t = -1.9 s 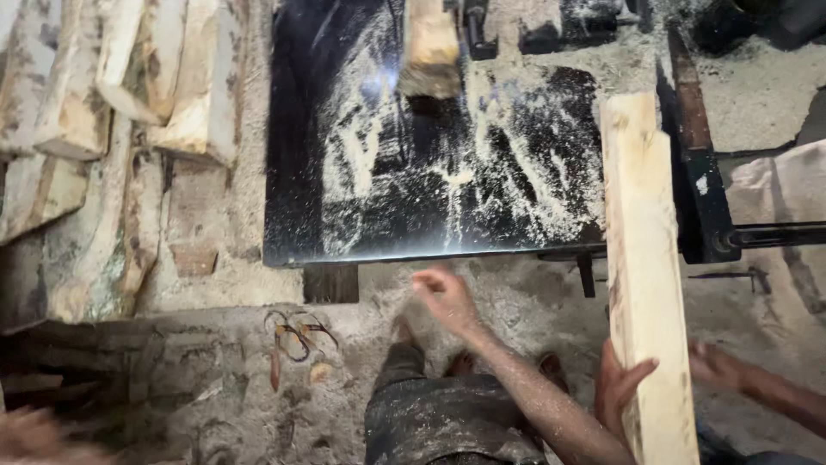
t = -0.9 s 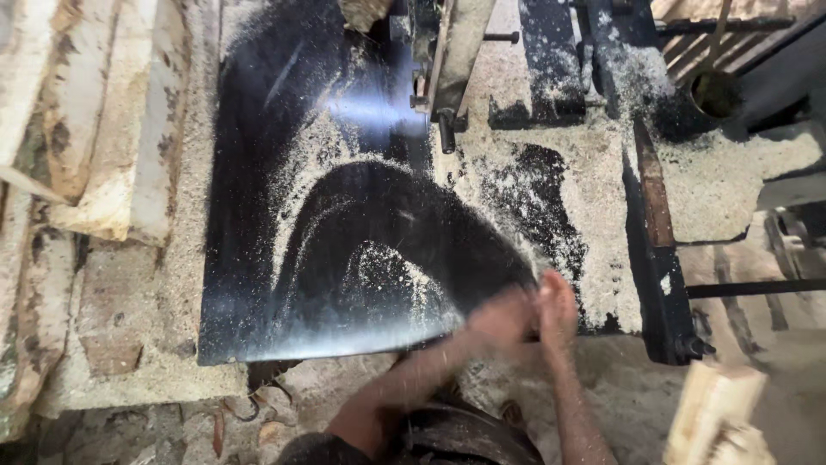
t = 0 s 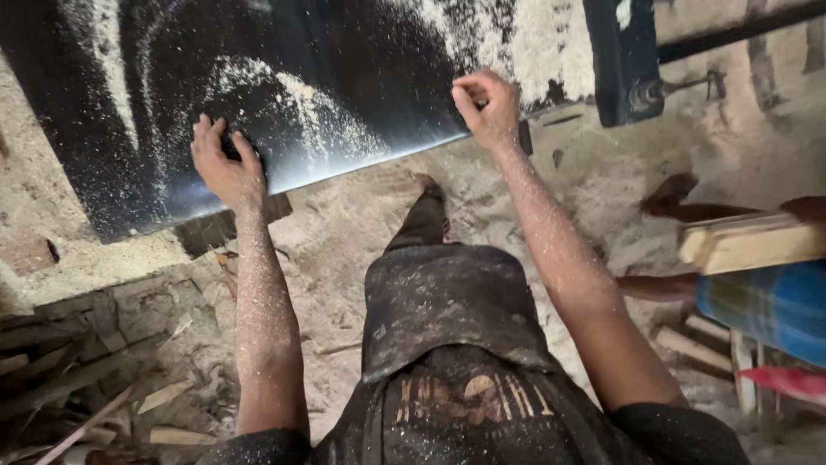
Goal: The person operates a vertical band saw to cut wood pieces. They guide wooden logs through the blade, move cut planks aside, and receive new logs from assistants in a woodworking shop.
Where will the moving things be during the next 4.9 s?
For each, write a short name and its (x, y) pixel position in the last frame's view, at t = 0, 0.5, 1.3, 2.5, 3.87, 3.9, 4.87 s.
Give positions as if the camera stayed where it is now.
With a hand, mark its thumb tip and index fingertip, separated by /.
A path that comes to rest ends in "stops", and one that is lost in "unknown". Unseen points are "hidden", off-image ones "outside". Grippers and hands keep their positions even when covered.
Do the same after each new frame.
long pale plank with knobbed end: hidden hidden hidden hidden (428, 107) (432, 105) outside
left hand: (235, 135)/(220, 122) (248, 159)/(233, 148) (275, 31)/(215, 19) (318, 84)/(208, 26) (350, 158)/(314, 89) (332, 128)/(288, 54) unknown
right hand: (456, 89)/(458, 86) (463, 99)/(465, 98) (334, 2)/(332, 11) (293, 84)/(298, 55) (492, 186)/(493, 189) (491, 182)/(493, 187) (438, 132)/(443, 117)

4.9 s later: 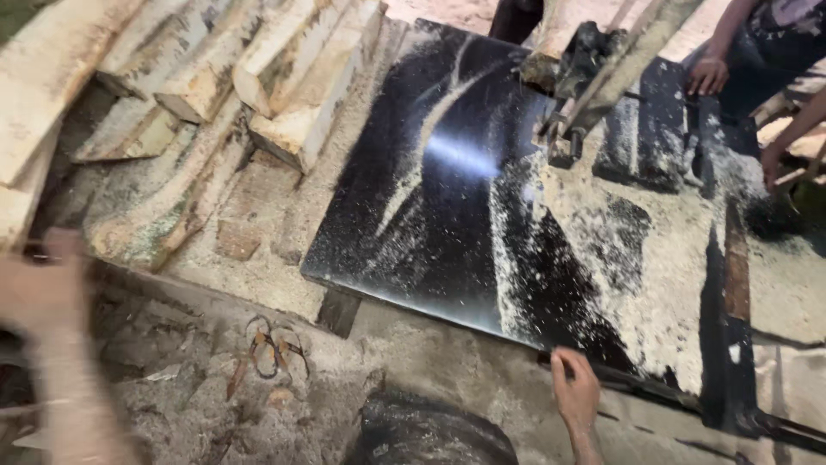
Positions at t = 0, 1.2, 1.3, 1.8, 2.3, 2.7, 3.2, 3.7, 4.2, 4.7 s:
long bark-edged log: (552, 49) (552, 49) (552, 49) (552, 49) (545, 145) (531, 159) (526, 183) (517, 227) (476, 253) (544, 144)
long pale plank with yellow tip: hidden hidden hidden hidden hidden hidden hidden hidden (525, 295) (550, 286)
right hand: (554, 354)/(559, 347) (540, 319)/(557, 303) (537, 314)/(555, 299) (527, 265)/(542, 253) (544, 174)/(521, 183) (510, 186)/(509, 180) (501, 246)/(501, 231) (460, 348)/(478, 317) (521, 422)/(578, 381) (534, 406)/(590, 393)

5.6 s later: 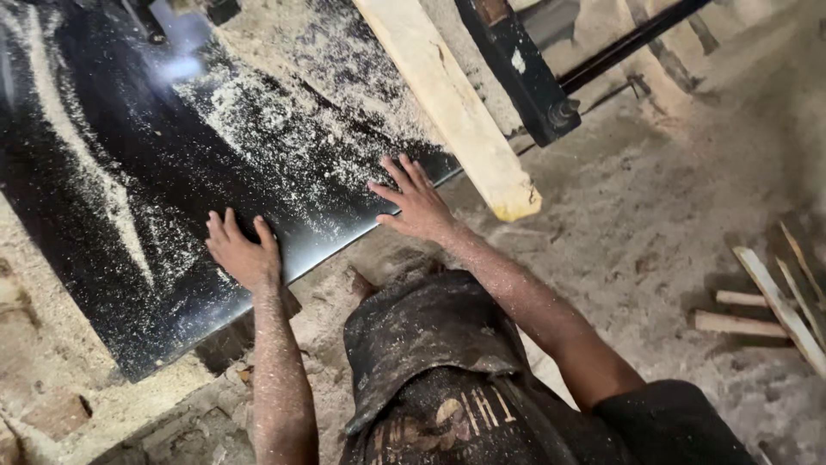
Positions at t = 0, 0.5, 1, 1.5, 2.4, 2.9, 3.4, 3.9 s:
long bark-edged log: (198, 16) (198, 16) (198, 16) outside outside (232, 71) (219, 155) outside
long plank with dark streaks: hidden hidden hidden hidden hidden hidden (353, 147) (361, 125)
left hand: (258, 216)/(227, 211) (280, 208)/(252, 201) (270, 166)/(230, 160) (249, 32)/(163, 8) (302, 87)/(236, 75) (360, 184)/(293, 164) (383, 273)/(328, 235) (275, 148)/(223, 131)
right hand: (381, 220)/(373, 183) (385, 200)/(384, 165) (344, 165)/(345, 138) (209, 2)/(237, 14) (233, 60)/(258, 41) (288, 149)/(311, 126) (410, 190)/(413, 183) (396, 206)/(410, 150)

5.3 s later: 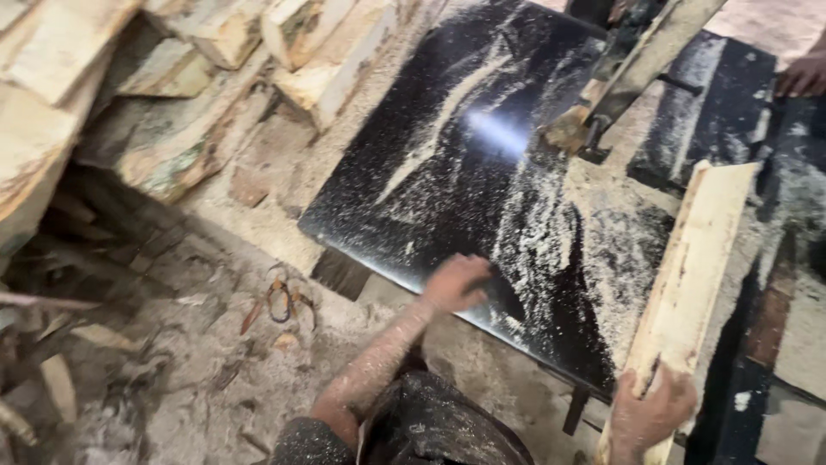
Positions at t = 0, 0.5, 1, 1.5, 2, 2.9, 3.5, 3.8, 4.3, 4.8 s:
long bark-edged log: (583, 110) (583, 110) (558, 110) (558, 176) (539, 142) (434, 247) (233, 201) hidden hidden hidden
long plank with dark streaks: (684, 304) (651, 308) stops
wavy orange-stained plank: hidden hidden hidden hidden hidden (484, 275) (561, 287) (481, 245) (339, 169) (77, 38)
left hand: (483, 298)/(488, 272) (469, 236)/(460, 207) (470, 231)/(463, 210) (488, 235)/(476, 206) (527, 287)/(507, 222) (398, 390)/(408, 368) (341, 351)/(335, 323) (130, 327)/(108, 329) (301, 330)/(276, 284) (124, 195)/(108, 165)
right hand: (623, 369)/(653, 366) (513, 276)/(529, 265) (553, 192)/(557, 202) (544, 188)/(559, 199) (522, 216)/(535, 215) (486, 353)/(464, 354) (446, 289)/(455, 296) (409, 251)/(414, 260) (335, 237)/(335, 245) (128, 141)/(172, 118)

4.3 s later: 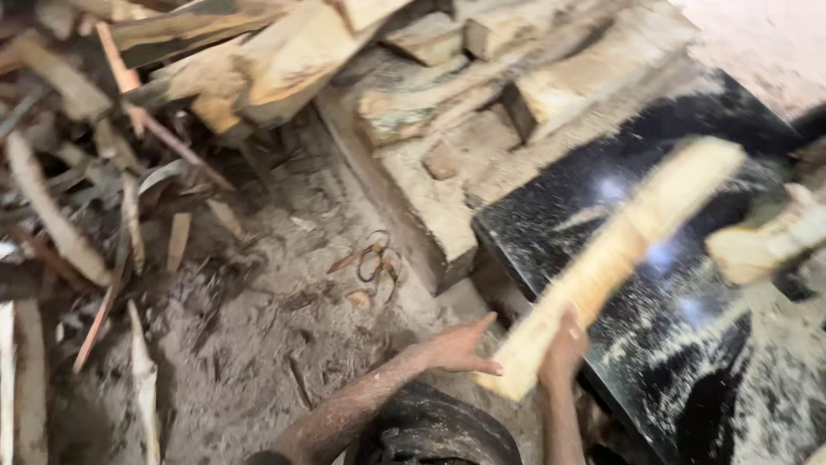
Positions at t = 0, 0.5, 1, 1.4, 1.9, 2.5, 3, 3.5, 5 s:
wavy orange-stained plank: (613, 258) (531, 67) hidden hidden hidden hidden hidden hidden hidden
short knotty log: (768, 239) (768, 239) (768, 239) (768, 239) (768, 239) (768, 239) (768, 239) (768, 239) (763, 458)
left hand: (500, 371)/(493, 313) (469, 192)/(463, 157) (530, 90)/(531, 74) (546, 385)/(567, 357) outside (556, 355)/(559, 330) (552, 352)/(554, 334) (589, 399)/(594, 363) (574, 433)/(601, 403)
right hand: (570, 311)/(555, 311) (520, 166)/(538, 154) (575, 406)/(572, 400) outside outside outside (534, 419)/(539, 404) outside outside

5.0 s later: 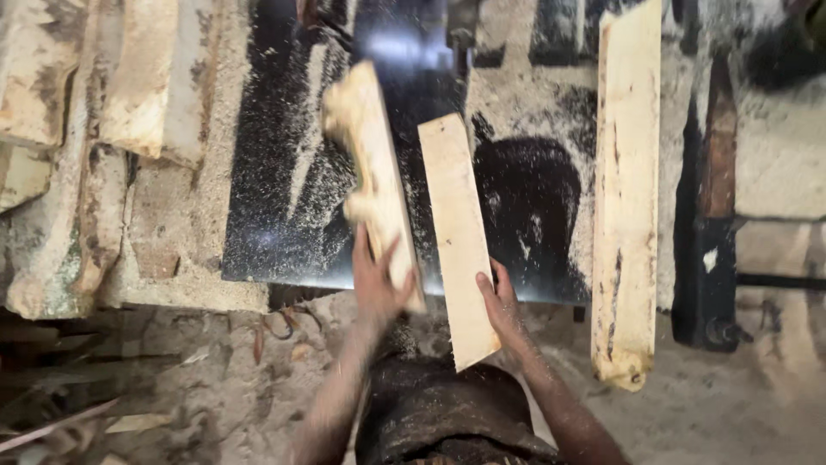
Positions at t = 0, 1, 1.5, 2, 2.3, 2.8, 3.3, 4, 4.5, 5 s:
short knotty log: (372, 181) outside outside outside outside outside (490, 38) (428, 157) (320, 24) hidden
short pale plank: (458, 239) outside hidden hidden hidden hidden hidden hidden hidden hidden
short pale plank: hidden hidden hidden hidden hidden hidden hidden (447, 192) (468, 225) (590, 185)
left hand: (413, 265)/(397, 229) outside (253, 224)/(248, 212) (398, 192)/(376, 170) (402, 209)/(376, 187) (429, 167)/(401, 148) (474, 91)/(421, 56) (429, 284)/(390, 233) (384, 105)/(343, 84) (402, 226)/(392, 204)
right hand: (479, 273)/(485, 260) (221, 237)/(235, 197) (476, 237)/(481, 225) (420, 203)/(425, 201) (467, 184)/(474, 186) (482, 169)/(481, 168) (456, 83)/(471, 78) (447, 266)/(465, 226) (455, 281)/(481, 234) (552, 230)/(595, 204)

